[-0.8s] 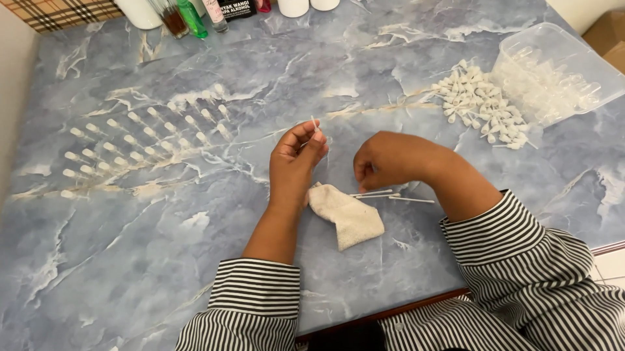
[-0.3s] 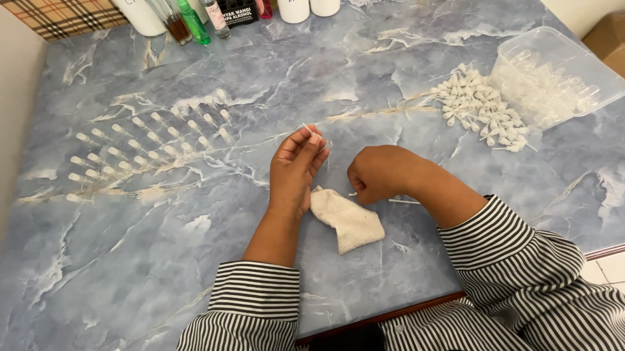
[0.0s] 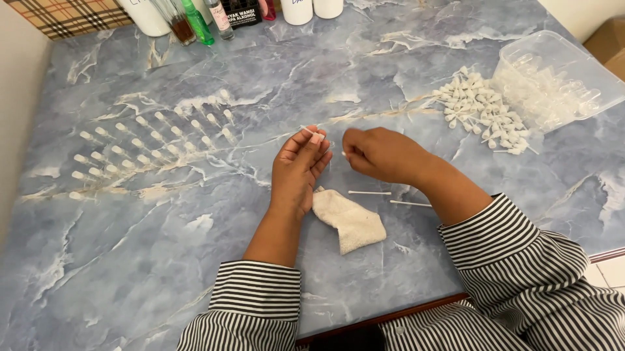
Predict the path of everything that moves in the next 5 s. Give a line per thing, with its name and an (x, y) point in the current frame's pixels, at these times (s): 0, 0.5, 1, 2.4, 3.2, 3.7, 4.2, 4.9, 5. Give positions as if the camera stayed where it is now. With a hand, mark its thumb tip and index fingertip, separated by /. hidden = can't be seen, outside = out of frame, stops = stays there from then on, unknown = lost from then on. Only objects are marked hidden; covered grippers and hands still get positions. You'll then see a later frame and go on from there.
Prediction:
white cotton swab: (345, 154) (340, 132) (343, 138) (338, 140) (337, 141) (350, 156) (353, 181) (361, 180) (361, 180)
right hand: (353, 158)/(356, 159) (344, 131)/(340, 129) (339, 135)/(335, 126) (342, 137)/(343, 138) (341, 140)/(343, 140) (343, 158)/(349, 156) (351, 172)/(357, 170) (358, 149)/(362, 150) (358, 148)/(363, 149)

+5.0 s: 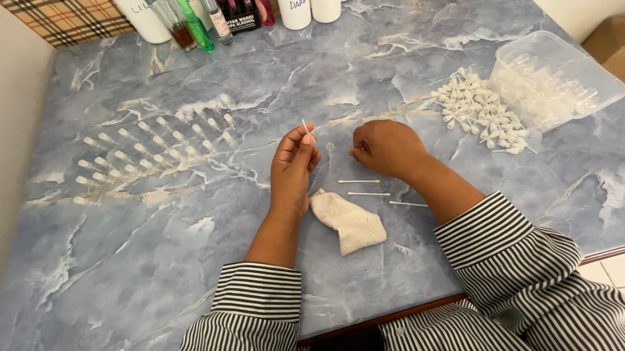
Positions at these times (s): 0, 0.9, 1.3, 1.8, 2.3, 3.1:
cream cloth: (349, 222) (349, 222) (349, 222) (347, 231) (342, 233) (338, 166)
left hand: (307, 136)/(310, 126) (314, 139)/(314, 130) (316, 138)/(315, 130) (316, 138)/(316, 130) (314, 138)/(315, 130) (329, 151)/(325, 139)
right hand: (358, 149)/(362, 151) (349, 157)/(351, 154) (339, 223)/(325, 190) (341, 227)/(345, 221) (346, 237)/(340, 224) (341, 149)/(343, 136)

